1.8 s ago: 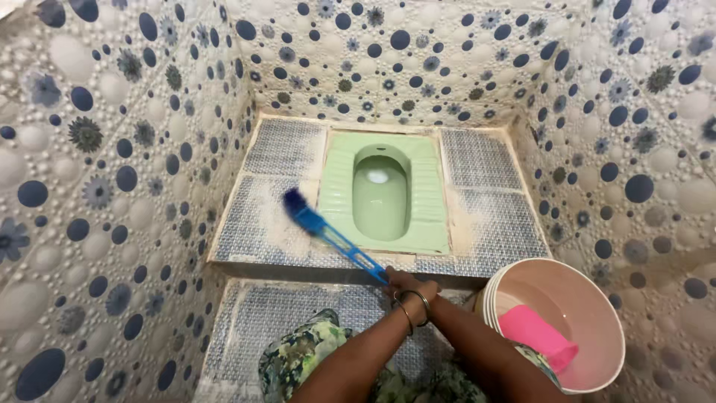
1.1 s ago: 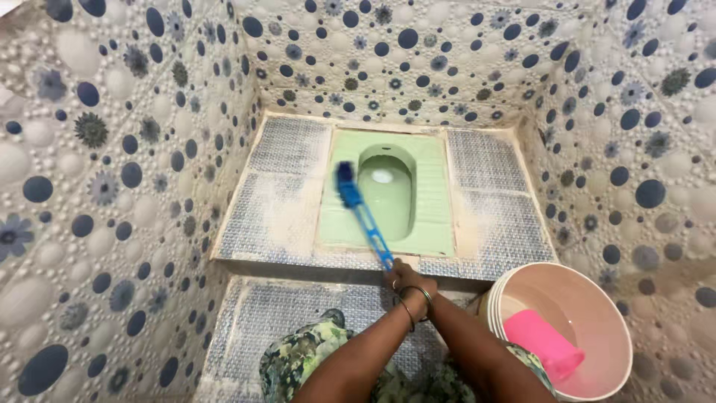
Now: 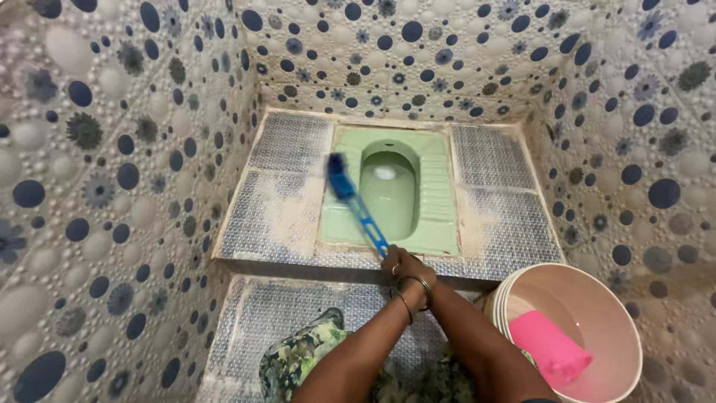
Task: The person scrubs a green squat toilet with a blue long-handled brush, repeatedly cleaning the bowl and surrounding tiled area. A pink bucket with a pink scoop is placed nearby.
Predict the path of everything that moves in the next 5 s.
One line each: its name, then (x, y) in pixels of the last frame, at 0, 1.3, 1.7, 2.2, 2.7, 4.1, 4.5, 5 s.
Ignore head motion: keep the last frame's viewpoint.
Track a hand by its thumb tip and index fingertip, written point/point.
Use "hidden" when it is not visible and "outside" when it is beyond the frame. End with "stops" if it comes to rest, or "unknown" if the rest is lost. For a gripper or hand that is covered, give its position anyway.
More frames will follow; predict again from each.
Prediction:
blue long-handled toilet brush: (357, 206) (368, 199) (333, 210) (332, 211) (348, 220) (335, 221) (328, 215) (326, 207)
left hand: (427, 272)/(403, 259) (421, 267)/(404, 251) (418, 266)/(401, 251) (418, 263)/(404, 251) (446, 279)/(424, 256) (441, 271)/(426, 260) (427, 266)/(418, 263) (426, 263)/(409, 262)
right hand: (401, 269)/(396, 263) (388, 261)/(389, 254) (383, 259)/(386, 253) (381, 263)/(387, 256) (399, 269)/(408, 263) (381, 261)/(398, 254) (369, 251)/(382, 246) (370, 249)/(380, 240)

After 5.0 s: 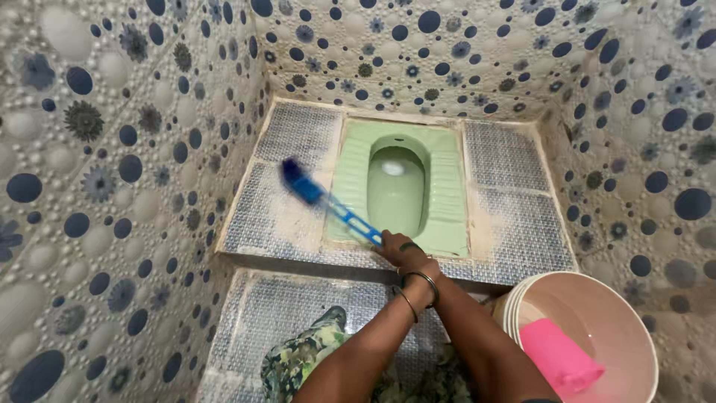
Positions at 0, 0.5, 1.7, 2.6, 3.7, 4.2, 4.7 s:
blue long-handled toilet brush: (332, 205) (328, 205) (332, 207) (350, 227) (353, 212) (349, 198) (338, 209)
left hand: (433, 265)/(415, 263) (431, 264)/(413, 262) (437, 268)/(422, 262) (463, 278)/(450, 270) (454, 278)/(443, 270) (450, 280)/(440, 272) (453, 256)/(444, 249)
right hand: (376, 249)/(387, 240) (368, 246)/(382, 240) (375, 250)/(387, 246) (405, 259)/(414, 263) (390, 259)/(404, 256) (387, 246)/(403, 244) (388, 250)/(401, 248)

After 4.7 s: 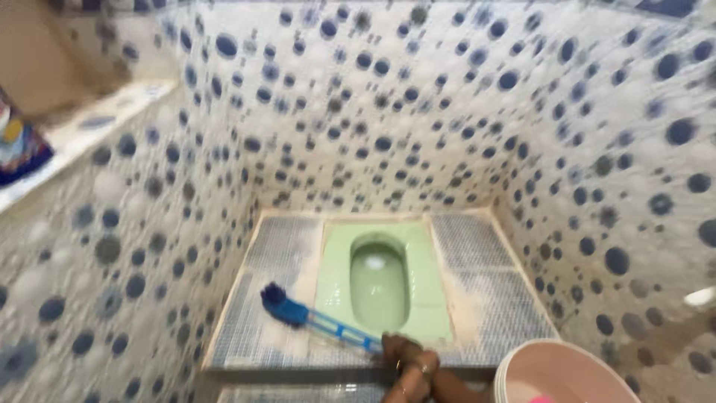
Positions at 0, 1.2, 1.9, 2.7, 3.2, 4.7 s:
blue long-handled toilet brush: (324, 325) (358, 303) (344, 306) (326, 320) (318, 329) (320, 339)
left hand: (442, 358)/(432, 351) (427, 371)/(423, 371) (424, 374)/(409, 374) (426, 375)/(413, 374) (428, 374)/(416, 374) (433, 370)/(432, 378)
right hand: (378, 362)/(391, 357) (372, 355)/(386, 353) (365, 359)/(379, 356) (365, 363)/(381, 358) (365, 368)/(380, 359) (376, 376)/(389, 370)

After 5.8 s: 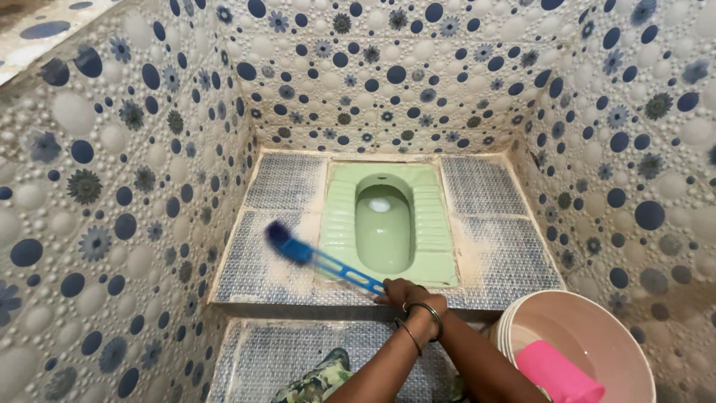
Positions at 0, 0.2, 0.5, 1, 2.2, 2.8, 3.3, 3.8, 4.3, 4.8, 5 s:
blue long-handled toilet brush: (324, 262) (349, 241) (334, 254) (345, 246) (324, 260) (328, 253) (321, 270) (369, 279) (380, 274) (373, 270) (373, 262)
left hand: (442, 302)/(433, 301) (440, 301)/(430, 297) (441, 301)/(429, 303) (437, 300)/(426, 299) (437, 302)/(429, 298) (436, 299)/(429, 295) (439, 296)/(433, 292) (491, 322)/(483, 311) (506, 333)/(496, 320) (491, 326)/(487, 319) (484, 325)/(480, 314)
right hand: (385, 290)/(392, 293) (382, 288)/(395, 286) (378, 295)/(389, 290) (378, 296)/(391, 290) (379, 296)/(391, 293) (377, 293)/(390, 289) (385, 305)/(399, 298) (432, 319)/(442, 313) (434, 327)/(445, 320) (425, 329)/(437, 322) (424, 316)/(436, 310)

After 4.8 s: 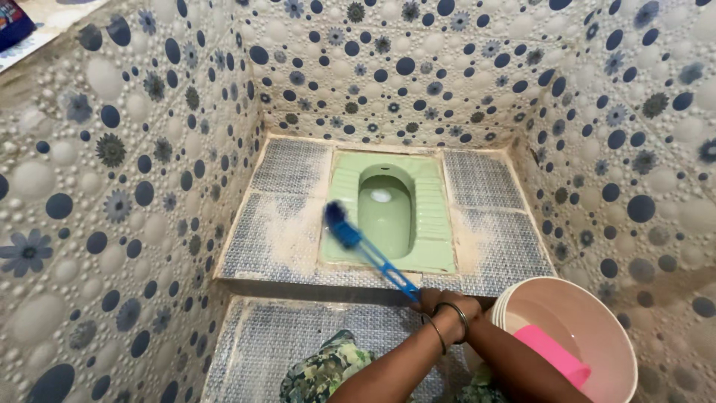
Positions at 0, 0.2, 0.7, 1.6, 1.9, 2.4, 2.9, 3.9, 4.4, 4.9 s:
blue long-handled toilet brush: (370, 252) (371, 244) (376, 231) (367, 224) (359, 222) (364, 201) (369, 183) (378, 179) (373, 181) (354, 218)
left hand: (480, 307)/(476, 301) (474, 306)/(470, 296) (462, 299)/(458, 294) (446, 288)/(438, 277) (441, 286)/(432, 273) (428, 256)/(408, 242) (427, 230)/(409, 228) (425, 225)/(405, 227) (442, 242)/(420, 244) (469, 270)/(458, 280)
right hand: (417, 308)/(429, 303) (417, 297)/(429, 292) (403, 287)/(415, 284) (395, 283)/(395, 280) (389, 274)/(396, 271) (373, 249)/(383, 239) (373, 221)/(377, 209) (386, 206)/(385, 193) (386, 216)/(387, 205) (391, 264)/(384, 244)

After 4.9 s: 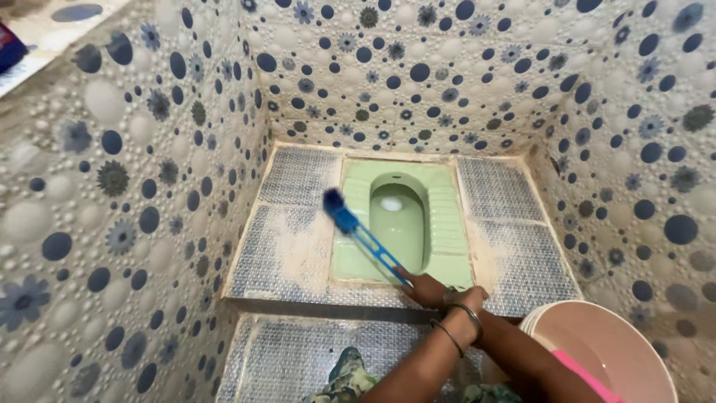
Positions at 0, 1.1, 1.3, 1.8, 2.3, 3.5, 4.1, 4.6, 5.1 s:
blue long-handled toilet brush: (366, 237) (384, 249) (356, 267) (344, 278) (336, 253) (330, 250) (370, 230) (365, 230) (363, 234)
left hand: (489, 298)/(475, 306) (494, 318)/(497, 328) (494, 318)/(501, 326) (495, 318)/(497, 329) (466, 305)/(444, 316) (461, 298)/(452, 309) stops
right hand: (404, 287)/(396, 265) (418, 309)/(411, 284) (416, 315)/(403, 292) (412, 321)/(396, 298) (385, 306)/(374, 280) (384, 299)/(374, 277) (386, 289)/(385, 264) stops

